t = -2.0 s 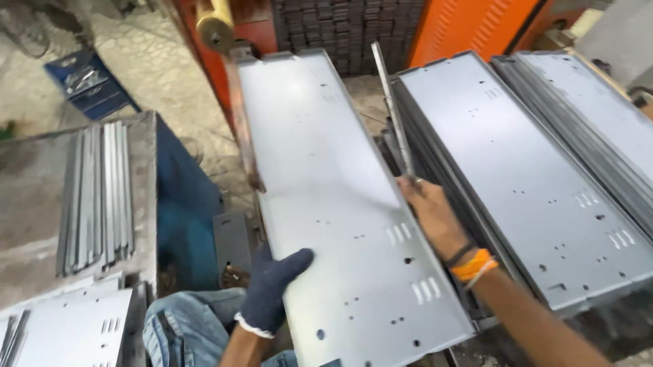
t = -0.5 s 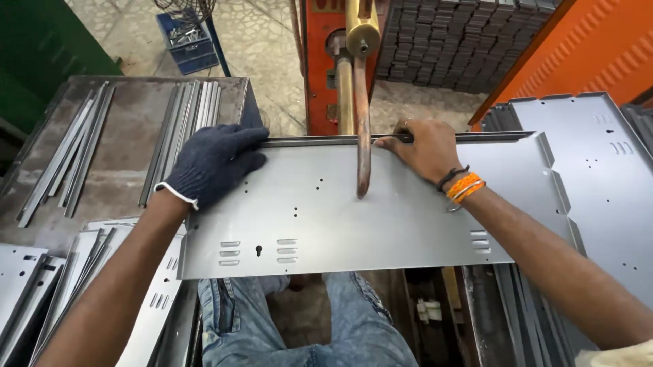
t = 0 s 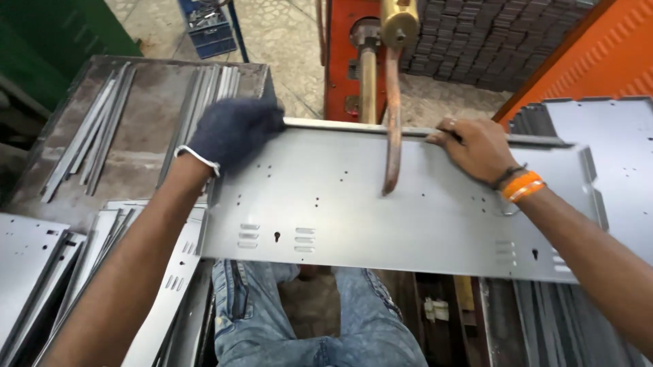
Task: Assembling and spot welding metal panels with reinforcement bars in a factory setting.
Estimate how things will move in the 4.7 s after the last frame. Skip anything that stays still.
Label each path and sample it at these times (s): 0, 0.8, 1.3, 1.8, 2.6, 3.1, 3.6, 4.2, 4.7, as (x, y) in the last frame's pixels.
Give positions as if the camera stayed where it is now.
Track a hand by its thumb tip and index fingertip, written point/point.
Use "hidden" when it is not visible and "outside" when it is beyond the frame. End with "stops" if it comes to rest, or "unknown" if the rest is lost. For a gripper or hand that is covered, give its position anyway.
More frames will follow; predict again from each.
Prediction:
long metal guide bar: (418, 133) (447, 147) (447, 145) (447, 145) (445, 146) (444, 143) (421, 131) (428, 132) (415, 131)
thin metal reinforcement strip: hidden hidden hidden hidden hidden (196, 106) (224, 159) (420, 136) (411, 136)
left hand: (273, 121)/(270, 110) (220, 178)/(216, 176) (210, 175)/(208, 178) (211, 181)/(200, 184) (237, 175)/(236, 173) (121, 200)/(127, 187) (62, 164)/(74, 155) (302, 128)/(305, 108) (257, 121)/(260, 112)
right hand: (432, 137)/(441, 133) (457, 158)/(466, 158) (461, 161)/(469, 159) (454, 155)/(464, 153) (452, 158)/(462, 155) (451, 149)/(454, 146) (430, 132)/(434, 130) stops

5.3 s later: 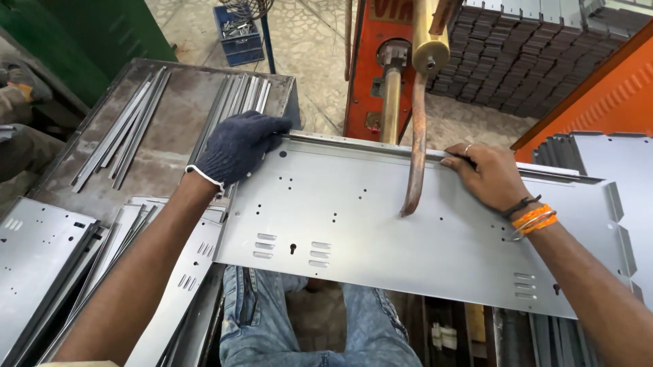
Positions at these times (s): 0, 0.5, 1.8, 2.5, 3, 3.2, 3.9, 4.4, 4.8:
perforated grey metal panel: (418, 224) (420, 225) (405, 241) (409, 289) (459, 292) (476, 301) (524, 298) (496, 288) (372, 274)
long metal guide bar: (434, 154) (437, 154) (437, 171) (438, 210) (485, 213) (496, 219) (525, 212) (523, 210) (404, 193)
thin metal reinforcement strip: (431, 160) (435, 160) (436, 176) (437, 214) (484, 218) (495, 223) (538, 220) (522, 215) (403, 199)
left hand: (278, 138)/(286, 125) (288, 139)/(295, 116) (300, 152)/(296, 146) (298, 188)/(293, 182) (354, 198)/(344, 195) (360, 197)/(353, 194) (375, 167)/(386, 128) (394, 189)/(396, 156) (266, 184)/(258, 175)
right hand: (446, 160)/(448, 153) (448, 160)/(448, 153) (482, 182)/(484, 188) (473, 221)/(484, 221) (513, 227)/(539, 231) (522, 233)/(539, 229) (567, 228)/(600, 230) (542, 222)/(573, 230) (472, 204)/(481, 199)

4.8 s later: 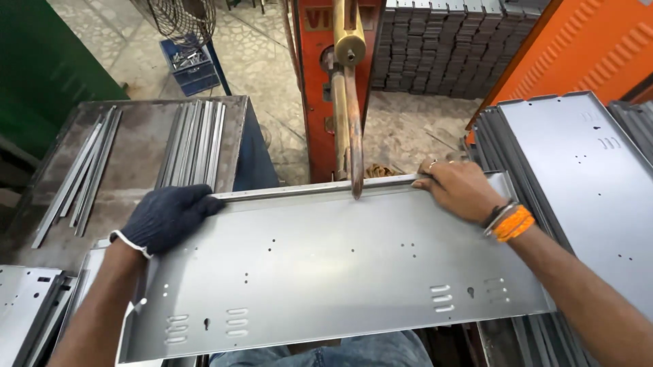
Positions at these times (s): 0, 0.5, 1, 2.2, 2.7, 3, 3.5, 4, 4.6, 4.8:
perforated grey metal panel: (337, 267) (309, 266) (308, 257) (239, 259) (221, 267) (229, 272) (308, 336) (315, 347) (270, 359) (207, 363)
long metal guide bar: (352, 185) (329, 191) (327, 184) (265, 186) (241, 197) (245, 204) (321, 254) (332, 272) (449, 284) (395, 266)
thin metal reinforcement strip: (352, 190) (328, 195) (327, 187) (265, 189) (241, 201) (245, 208) (321, 258) (331, 276) hidden hidden
left hand: (218, 202)/(212, 195) (327, 199)/(322, 184) (327, 199)/(324, 191) (276, 200)/(257, 200) (244, 209)/(225, 207) (244, 212)/(225, 211) (326, 264)/(302, 263) (333, 295)/(316, 279) (291, 278)/(282, 276) (198, 297)/(205, 286)
right hand: (415, 182)/(424, 176) (401, 193)/(415, 196) (400, 192)/(412, 195) (401, 192)/(391, 185) (390, 195)/(381, 188) (378, 194)/(381, 193) (393, 263)/(393, 240) (366, 290)/(366, 264) (473, 297)/(484, 295) (428, 292)/(434, 293)

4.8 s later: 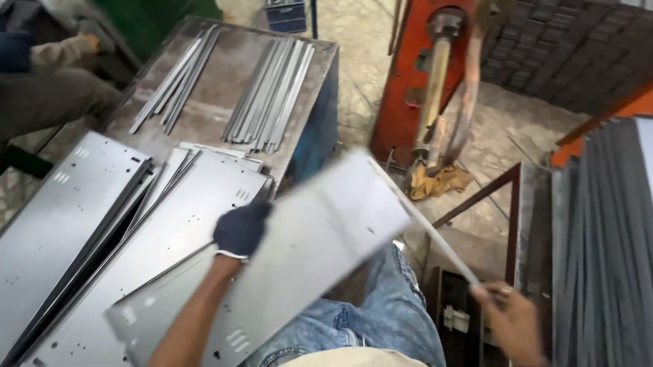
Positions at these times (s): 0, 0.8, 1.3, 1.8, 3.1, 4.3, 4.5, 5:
perforated grey metal panel: (265, 270) (149, 260) (292, 174) stops
long metal guide bar: (449, 253) (370, 250) (395, 246) outside outside outside outside outside
perforated grey metal panel: (646, 163) (646, 163) (646, 163) (646, 163) outside outside outside outside
left hand: (260, 215)/(267, 209) (234, 221)/(224, 217) (354, 220)/(359, 218) (527, 313)/(532, 312) outside outside outside/(638, 333) outside
right hand: (477, 288)/(482, 292) (392, 270)/(402, 270) (421, 272)/(433, 271) (652, 329)/outside outside outside outside outside

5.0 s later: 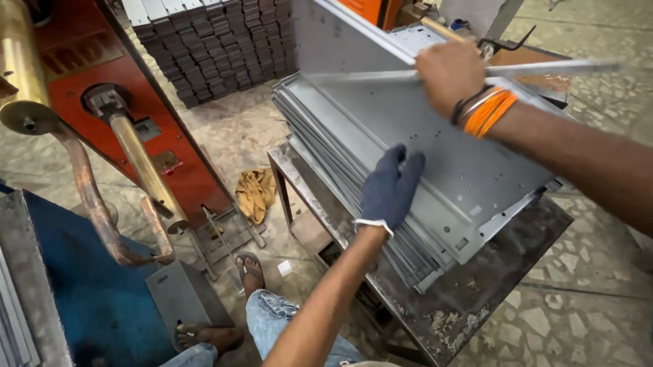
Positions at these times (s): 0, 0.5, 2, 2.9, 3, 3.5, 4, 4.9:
long metal guide bar: (459, 72) (351, 171) (371, 116) (444, 73) (437, 79) (325, 134) (363, 168) (290, 240)
perforated grey metal panel: (418, 112) (350, 169) (352, 175) (303, 179) (302, 188) (285, 199) (252, 259) (112, 293)
perforated grey metal panel: (418, 189) (418, 189) (364, 135) (408, 133) (398, 153) stops
left hand: (420, 156)/(399, 147) (360, 192)/(364, 196) (356, 180)/(345, 177) (305, 182)/(304, 170) (304, 191)/(305, 181) (320, 251)/(305, 206) (272, 321)/(258, 255) outside/(132, 318)
right hand: (432, 71)/(435, 72) (344, 183)/(356, 166) (345, 123)/(335, 110) (444, 77)/(445, 73) (436, 82)/(434, 77) (309, 157)/(316, 154) (328, 242)/(333, 240) (318, 262)/(316, 269)

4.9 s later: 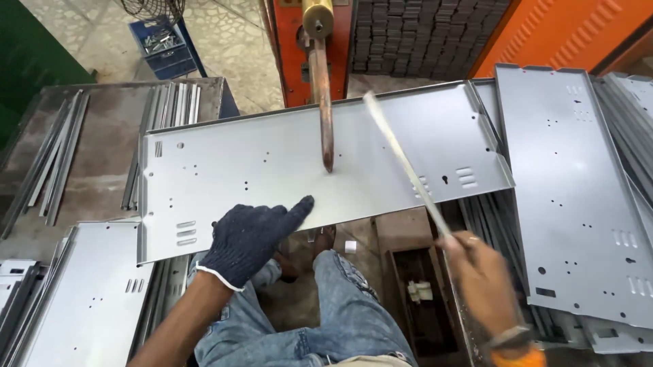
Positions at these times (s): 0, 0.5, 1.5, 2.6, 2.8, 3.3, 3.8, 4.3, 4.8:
long metal guide bar: (434, 209) (351, 139) (371, 113) (363, 117) (364, 120) (361, 114) stops
perforated grey metal panel: (321, 168) (310, 170) (342, 172) (337, 185) (337, 186) (338, 183) (339, 183) (341, 175) (336, 174)
thin metal reinforcement strip: hidden hidden hidden hidden hidden hidden (171, 145) (42, 159) outside
left hand: (279, 232)/(305, 196) (267, 222)/(291, 196) (200, 203)/(196, 200) (186, 183)/(182, 184) (180, 183)/(174, 186) (158, 195)/(156, 194) (157, 200)/(162, 202) (98, 212)/(106, 200) (36, 175)/(27, 180)
right hand: (454, 239)/(442, 245) (357, 145)/(373, 136) (371, 119)/(384, 115) (371, 123)/(379, 120) (372, 129)/(381, 123) (370, 120)/(381, 115) (368, 119)/(375, 112) (365, 120)/(372, 113) (361, 121)/(368, 118)

